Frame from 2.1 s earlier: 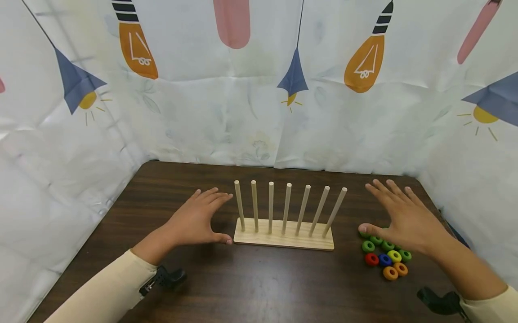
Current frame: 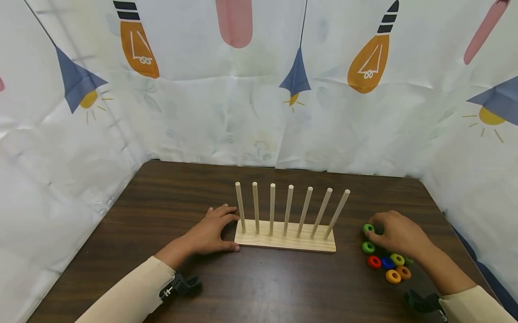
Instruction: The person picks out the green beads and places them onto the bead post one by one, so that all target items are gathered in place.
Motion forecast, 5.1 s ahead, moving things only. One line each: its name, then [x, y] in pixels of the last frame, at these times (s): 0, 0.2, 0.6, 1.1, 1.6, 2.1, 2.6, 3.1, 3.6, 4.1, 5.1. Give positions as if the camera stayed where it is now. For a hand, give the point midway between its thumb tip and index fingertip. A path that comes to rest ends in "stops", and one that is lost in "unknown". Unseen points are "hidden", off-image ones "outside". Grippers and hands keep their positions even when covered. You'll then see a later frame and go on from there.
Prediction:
green ring bead: hidden [370, 220] [370, 205] [372, 196] [370, 189] [366, 185] [357, 184] [346, 184] [337, 182] [327, 182] [306, 181]

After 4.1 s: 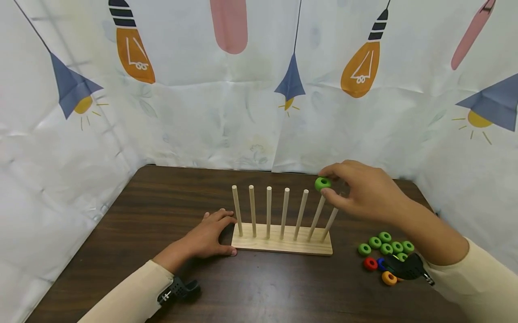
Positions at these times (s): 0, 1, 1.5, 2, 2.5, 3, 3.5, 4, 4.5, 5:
green ring bead: [322, 184] [302, 184] [293, 183] [283, 183] [274, 182] [263, 181] [251, 181] [242, 183] [234, 184] [241, 233]
right hand: [312, 187] [290, 187] [282, 187] [271, 187] [261, 187] [250, 185] [238, 185] [228, 186] [220, 186] [241, 184]

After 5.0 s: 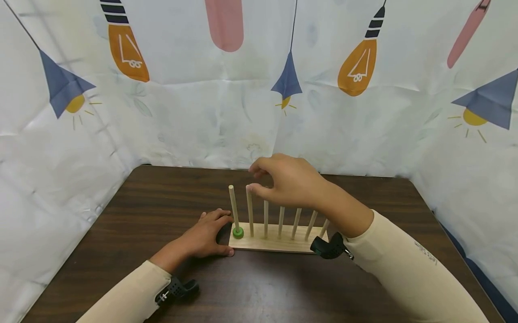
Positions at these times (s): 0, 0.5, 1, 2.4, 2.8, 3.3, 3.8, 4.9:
green ring bead: [361, 247] [361, 247] [361, 247] [361, 247] [361, 247] [359, 247] [358, 243] [360, 210]
right hand: [238, 184] [286, 186] [329, 191] [350, 246] [350, 252] [349, 252] [347, 248] [351, 216]

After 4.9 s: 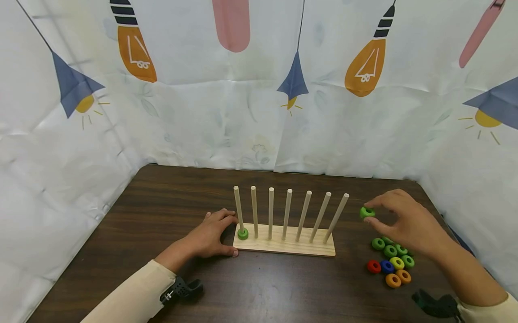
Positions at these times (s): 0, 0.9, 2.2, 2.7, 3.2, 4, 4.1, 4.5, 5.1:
green ring bead: [367, 213] [363, 194] [340, 189] [331, 188] [319, 186] [298, 186] [295, 185] [284, 185] [267, 183]
right hand: [357, 219] [354, 200] [330, 194] [321, 193] [309, 192] [286, 193] [284, 192] [273, 191] [256, 187]

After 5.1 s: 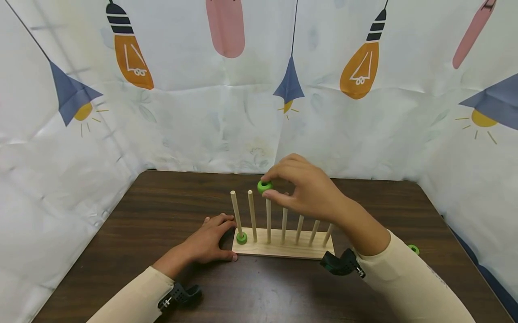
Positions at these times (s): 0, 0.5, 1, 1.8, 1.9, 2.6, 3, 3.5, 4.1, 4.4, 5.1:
green ring bead: [265, 187] [251, 186] [239, 185] [240, 233] stops
green ring bead: [374, 246] [374, 246] [374, 246] [374, 246] [374, 246] [374, 246] [374, 246] [374, 246] [375, 244] [374, 242] [369, 221]
right hand: [251, 191] [237, 190] [225, 190] [230, 191] [241, 190] [324, 187] [358, 207] [367, 240] [365, 254] [365, 250] [362, 227]

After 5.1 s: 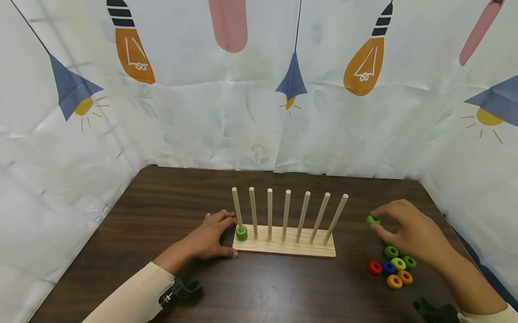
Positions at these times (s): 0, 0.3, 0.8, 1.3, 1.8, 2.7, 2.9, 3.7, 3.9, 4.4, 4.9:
green ring bead: [373, 220] [374, 212] [371, 201] [363, 192] [355, 190] [337, 187] [330, 187] [310, 187] [306, 186] [297, 186] [287, 187]
right hand: [365, 226] [364, 217] [360, 206] [352, 198] [343, 194] [324, 192] [317, 191] [298, 193] [293, 192] [284, 192] [274, 192]

